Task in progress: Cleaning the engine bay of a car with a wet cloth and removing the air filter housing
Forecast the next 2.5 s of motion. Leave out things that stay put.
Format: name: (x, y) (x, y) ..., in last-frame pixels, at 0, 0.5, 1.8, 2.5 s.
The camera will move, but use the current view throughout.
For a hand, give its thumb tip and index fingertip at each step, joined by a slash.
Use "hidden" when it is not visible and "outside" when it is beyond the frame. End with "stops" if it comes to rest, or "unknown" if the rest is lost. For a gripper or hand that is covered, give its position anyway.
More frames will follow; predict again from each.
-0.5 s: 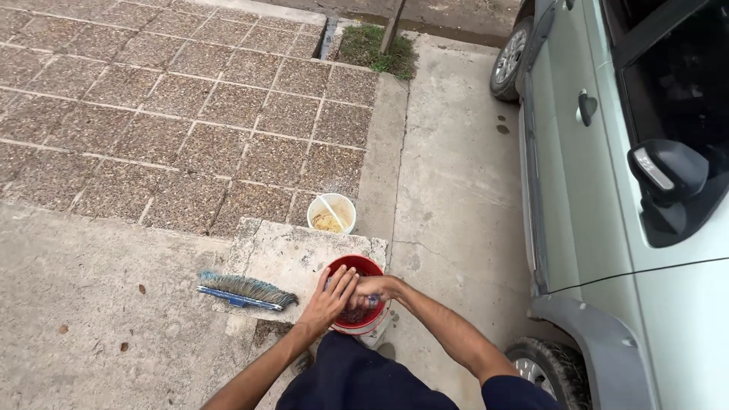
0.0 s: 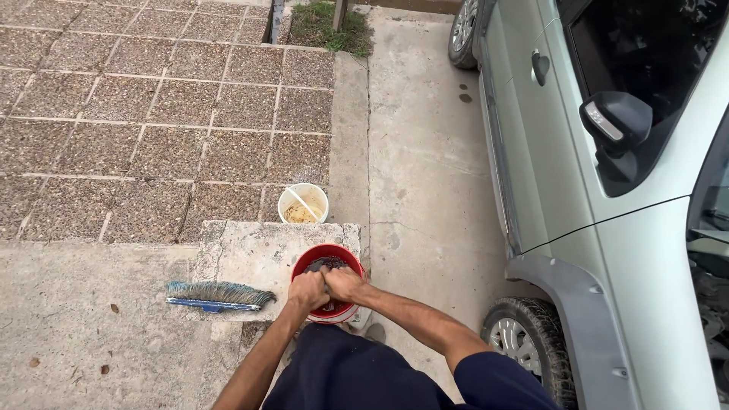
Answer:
blue patterned cloth: (326, 277) (326, 280) outside outside
left hand: (323, 292)/(318, 288) (325, 292)/(321, 283) outside outside
right hand: (329, 284)/(328, 278) (333, 275)/(324, 262) outside outside

